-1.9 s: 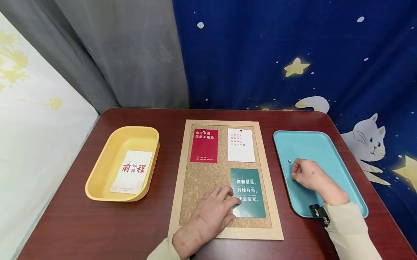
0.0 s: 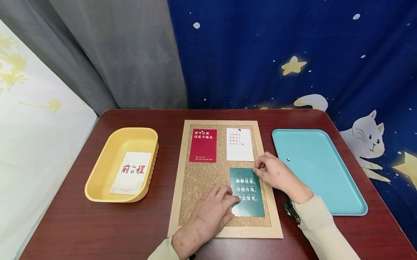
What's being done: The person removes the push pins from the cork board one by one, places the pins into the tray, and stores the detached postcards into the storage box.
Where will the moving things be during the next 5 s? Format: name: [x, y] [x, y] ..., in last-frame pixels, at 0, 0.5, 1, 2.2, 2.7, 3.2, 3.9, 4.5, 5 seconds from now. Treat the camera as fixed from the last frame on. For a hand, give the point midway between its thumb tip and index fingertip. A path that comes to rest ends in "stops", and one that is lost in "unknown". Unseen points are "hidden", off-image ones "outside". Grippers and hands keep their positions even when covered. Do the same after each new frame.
green postcard with white text: [247, 192] [247, 192] [244, 187] [203, 171] [187, 169] [170, 165] [155, 164] [147, 161] [140, 163]
left hand: [234, 209] [234, 208] [225, 196] [182, 177] [166, 177] [149, 174] [133, 173] [124, 171] [116, 172]
right hand: [252, 171] [252, 168] [252, 166] [218, 152] [201, 149] [185, 146] [169, 143] [161, 143] [154, 143]

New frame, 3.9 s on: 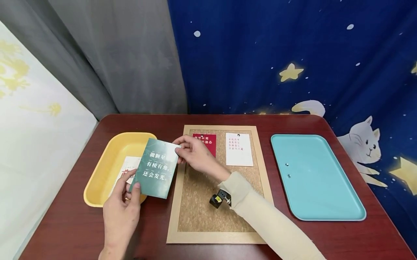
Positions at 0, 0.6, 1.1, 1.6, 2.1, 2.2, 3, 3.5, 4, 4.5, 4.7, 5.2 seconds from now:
green postcard with white text: [155, 168] [147, 166] [140, 167] [135, 167] [130, 168] [129, 168] [126, 167] [127, 168] [129, 169] [130, 172] [131, 172] [134, 170]
left hand: [133, 178] [124, 175] [116, 177] [110, 176] [106, 178] [105, 178] [102, 178] [103, 180] [108, 181] stops
right hand: [169, 148] [161, 148] [154, 148] [148, 147] [142, 148] [140, 147] [134, 147] [135, 149] [136, 151] stops

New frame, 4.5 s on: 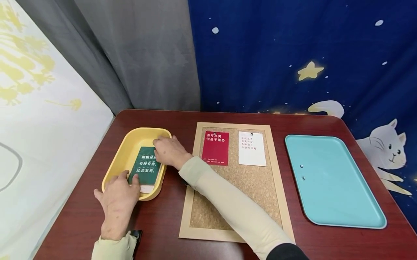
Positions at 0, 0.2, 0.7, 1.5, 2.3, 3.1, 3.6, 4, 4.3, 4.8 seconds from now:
left hand: [127, 175] [127, 175] [126, 173] [148, 161] [196, 169] [219, 172] [231, 172] [237, 167] [240, 165] [242, 161]
right hand: [150, 149] [150, 150] [148, 148] [173, 140] [194, 141] [224, 137] [240, 137] [246, 135] stops

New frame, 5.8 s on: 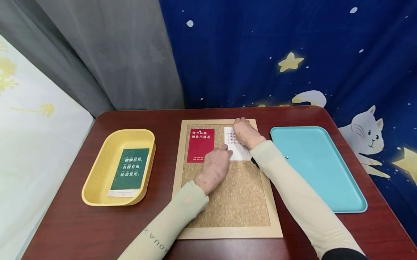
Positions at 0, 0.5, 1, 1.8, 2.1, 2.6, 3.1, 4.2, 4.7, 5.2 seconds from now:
silver push pin: [236, 129] [236, 129] [237, 127] [241, 126] [251, 128] [271, 132] [285, 140] hidden hidden hidden
right hand: [235, 127] [234, 133] [234, 130] [238, 126] [249, 127] [267, 131] [281, 139] [276, 137] [252, 133] [244, 131]

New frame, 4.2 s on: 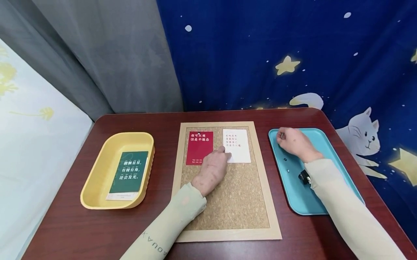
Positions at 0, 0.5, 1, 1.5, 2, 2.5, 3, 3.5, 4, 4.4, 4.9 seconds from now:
white postcard with small red text: [237, 146] [237, 146] [237, 146] [237, 146] [238, 143] [229, 139] [208, 138] [183, 142] [163, 147] [149, 150] [136, 154]
left hand: [224, 160] [224, 160] [224, 160] [223, 161] [226, 156] [213, 145] [190, 144] [164, 150] [142, 155] [128, 159] [114, 164]
right hand: [274, 139] [250, 135] [243, 133] [243, 131] [243, 127] [237, 123] [219, 123] [196, 125] [176, 130] [162, 133] [151, 137]

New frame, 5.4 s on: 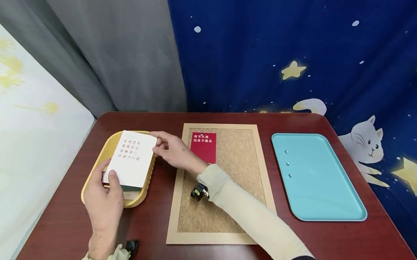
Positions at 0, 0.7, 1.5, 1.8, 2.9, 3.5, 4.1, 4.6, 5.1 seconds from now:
white postcard with small red text: [130, 159] [123, 161] [119, 167] [130, 178] stops
left hand: [105, 167] [96, 170] [96, 173] [101, 174] [122, 164] [177, 170] [182, 172] [185, 167] [189, 165]
right hand: [146, 142] [138, 143] [133, 149] [133, 151] [157, 142] [179, 141] [190, 138] [194, 138] [194, 139]

